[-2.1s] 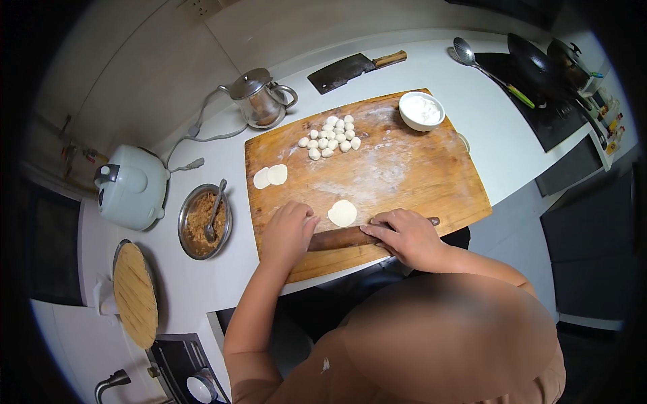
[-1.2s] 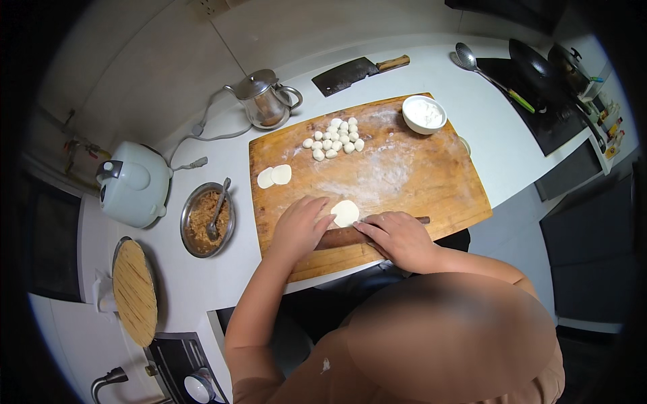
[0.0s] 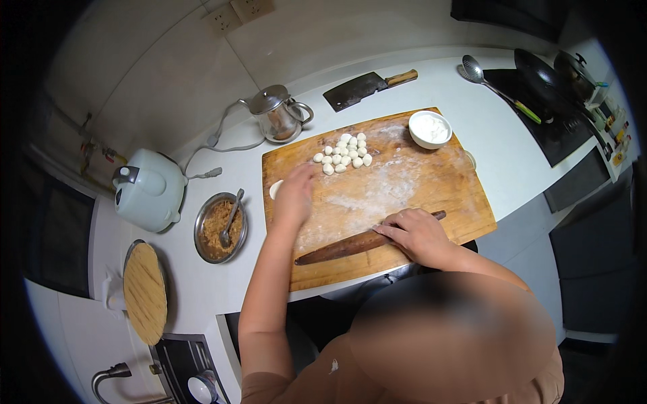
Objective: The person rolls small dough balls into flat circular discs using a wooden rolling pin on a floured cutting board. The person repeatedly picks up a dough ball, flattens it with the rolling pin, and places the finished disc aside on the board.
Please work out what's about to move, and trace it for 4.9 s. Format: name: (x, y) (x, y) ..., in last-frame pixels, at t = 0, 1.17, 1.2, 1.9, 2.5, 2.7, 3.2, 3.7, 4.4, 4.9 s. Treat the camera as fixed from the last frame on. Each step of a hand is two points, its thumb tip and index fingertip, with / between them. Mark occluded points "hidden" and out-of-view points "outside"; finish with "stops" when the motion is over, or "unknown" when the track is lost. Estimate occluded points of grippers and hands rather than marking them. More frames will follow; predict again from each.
wooden rolling pin: (371, 239) (386, 247) (386, 247) (368, 220) (358, 213) (354, 201) (369, 235) (380, 245) (369, 232) (377, 257)
small white dough piece: (329, 169) (329, 169) (329, 169) (329, 169) (329, 169) (329, 169) (354, 216) (356, 225) (356, 225) (351, 234)
left hand: (308, 183)/(310, 168) (394, 219)/(405, 192) (395, 218)/(405, 191) (331, 232)/(324, 198) (329, 229)/(314, 195) (325, 207)/(312, 180) (355, 216)/(354, 204) (340, 248)/(342, 233) (334, 237)/(331, 211) (343, 233)/(337, 228)
right hand: (392, 240)/(379, 228) (410, 241)/(393, 234) (410, 240)/(393, 233) (389, 228)/(378, 207) (364, 220)/(361, 181) (361, 198)/(364, 163) (384, 243)/(372, 224) (399, 249)/(386, 231) (377, 238)/(375, 204) (394, 259)/(379, 245)

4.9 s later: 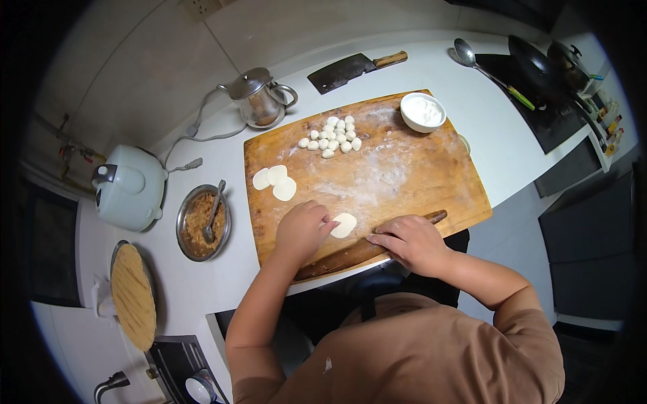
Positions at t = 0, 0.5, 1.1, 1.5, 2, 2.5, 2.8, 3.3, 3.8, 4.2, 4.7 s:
wooden rolling pin: (370, 247) (346, 214) (337, 211) (345, 224) (348, 229) (352, 234) (351, 234) (353, 236) (356, 239) (366, 230) (374, 241)
small white dough piece: (343, 225) (333, 226) (333, 226) (333, 226) (333, 226) (343, 236) (346, 235) (334, 226) (294, 215) (281, 216) (346, 229)
left hand: (332, 222)/(325, 218) (313, 230)/(299, 198) (306, 234)/(284, 202) (318, 256)/(299, 221) (313, 243)/(307, 219) (350, 246)/(347, 221) (351, 240)/(349, 220) (327, 212)/(331, 214) (293, 207)/(295, 202) (282, 211)/(276, 182) (331, 234)/(332, 212)
right hand: (388, 249)/(372, 236) (348, 212)/(337, 184) (336, 207)/(322, 179) (352, 227)/(338, 195) (368, 235)/(355, 202) (372, 238)/(358, 214) (372, 239)/(357, 216) (373, 234)/(359, 222) (381, 231)/(366, 224) (391, 223)/(378, 215) (398, 233)/(382, 224)

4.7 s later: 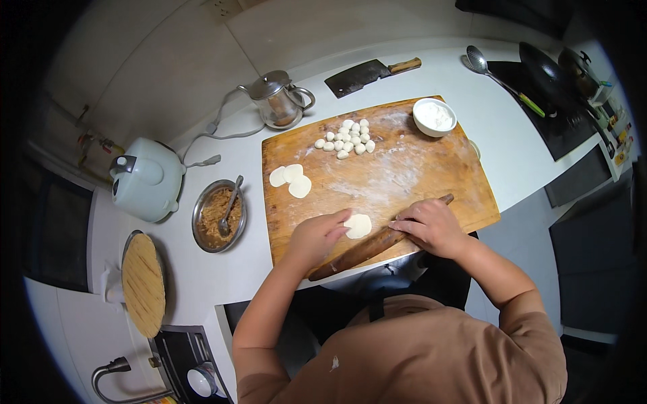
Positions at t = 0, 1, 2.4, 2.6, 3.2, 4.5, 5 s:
wooden rolling pin: (384, 239) (372, 241) (383, 224) (394, 219) (411, 217) (413, 224) (404, 229)
small white dough piece: (357, 226) (356, 236) hidden (296, 189) stops
small white dough piece: (343, 155) (343, 155) (343, 155) (344, 153) (350, 175) (355, 187) (383, 211)
left hand: (343, 231)/(345, 210) (343, 228)/(341, 213) (321, 174)/(326, 157) (336, 166)/(342, 153) (349, 185)/(352, 166) (354, 162)/(354, 135) (366, 221)/(378, 188)
right hand: (407, 233)/(393, 223) (394, 244)/(380, 225) (406, 222)/(392, 212) (419, 217)/(405, 207) (435, 213)/(425, 204) (435, 219)/(423, 211) (427, 222)/(413, 214)

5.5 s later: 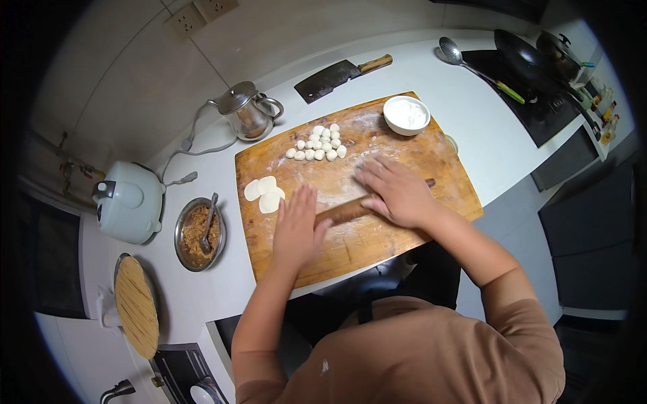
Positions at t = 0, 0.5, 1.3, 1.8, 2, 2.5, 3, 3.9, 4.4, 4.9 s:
wooden rolling pin: (358, 208) (354, 206) (375, 219) (390, 199) (399, 193) (398, 194) (395, 197) (396, 192) (395, 192) (391, 212)
small white dough piece: (355, 218) (351, 218) (361, 219) (381, 196) (381, 153) (362, 107) (369, 133) (360, 109) hidden hidden
left hand: (324, 223)/(311, 188) (321, 223)/(305, 191) (356, 208)/(355, 213) (372, 198)/(370, 185) (369, 152)/(367, 140) (361, 128)/(354, 108) (365, 157)/(358, 134) (359, 120)/(354, 115) (376, 141)/(373, 116) (354, 216)/(362, 183)
right hand: (367, 203)/(363, 173) (359, 206)/(353, 172) (389, 215)/(384, 207) (405, 198)/(401, 187) (416, 194)/(414, 181) (415, 198)/(412, 182) (413, 200)/(409, 184) (414, 197)/(411, 181) (414, 197)/(411, 181) (409, 210)/(403, 197)

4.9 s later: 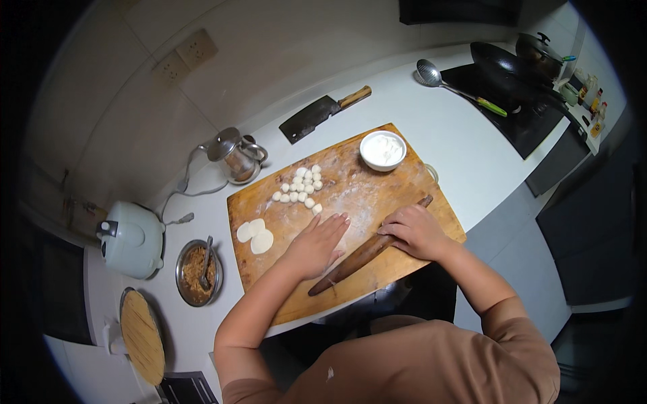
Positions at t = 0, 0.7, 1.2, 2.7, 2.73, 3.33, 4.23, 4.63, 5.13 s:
wooden rolling pin: (373, 247) (336, 244) (332, 248) (343, 278) (342, 278) (331, 260) (342, 278) (340, 278) (352, 263)
small white dough piece: hidden (320, 260) (320, 260) (320, 260) (320, 260) (320, 260) (326, 254) (328, 256) (295, 251)
left hand: (340, 252)/(346, 220) (311, 266)/(294, 234) (306, 270)/(286, 239) (307, 264)/(299, 261) (304, 268)/(297, 263) (314, 287)/(300, 254) (322, 251)/(317, 245) (323, 253)/(317, 250) (266, 232)/(270, 216)
right hand: (391, 243)/(384, 232) (347, 238)/(344, 216) (338, 251)/(330, 217) (367, 280)/(347, 268) (366, 280)/(346, 268) (345, 271)/(336, 237) (363, 280)/(350, 262) (362, 280)/(349, 263) (377, 262)/(363, 246)

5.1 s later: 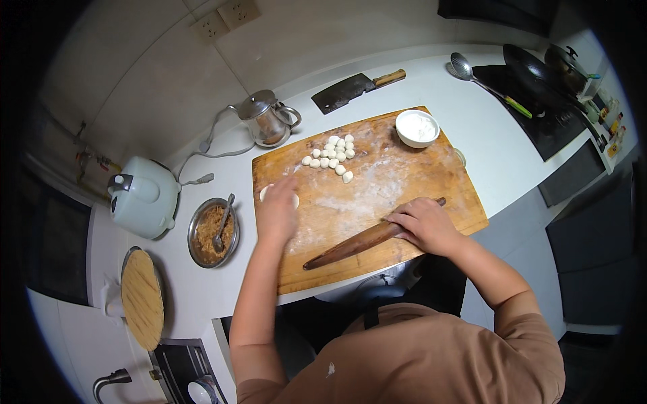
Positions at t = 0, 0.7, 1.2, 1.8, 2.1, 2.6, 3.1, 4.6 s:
wooden rolling pin: (376, 234) (386, 234) (387, 236) (387, 236) (382, 239) (360, 216) (353, 216) (356, 221)
small white dough piece: (320, 217) (278, 207) stops
small white dough piece: (348, 177) (350, 208) (350, 209) (350, 210) (360, 222) (357, 219) (352, 213) (352, 213)
left hand: (290, 196)/(296, 180) (346, 203)/(346, 176) (379, 217)/(390, 189) (349, 209)/(351, 180) (352, 233)/(364, 206) (332, 237)/(317, 203) (327, 240)/(312, 207) (327, 242)/(316, 210)
right hand: (401, 236)/(390, 217) (410, 232)/(400, 216) (411, 234)/(401, 216) (412, 234)/(401, 216) (406, 237)/(395, 219) (372, 209)/(370, 183) (364, 210)/(359, 178) (372, 223)/(362, 201)

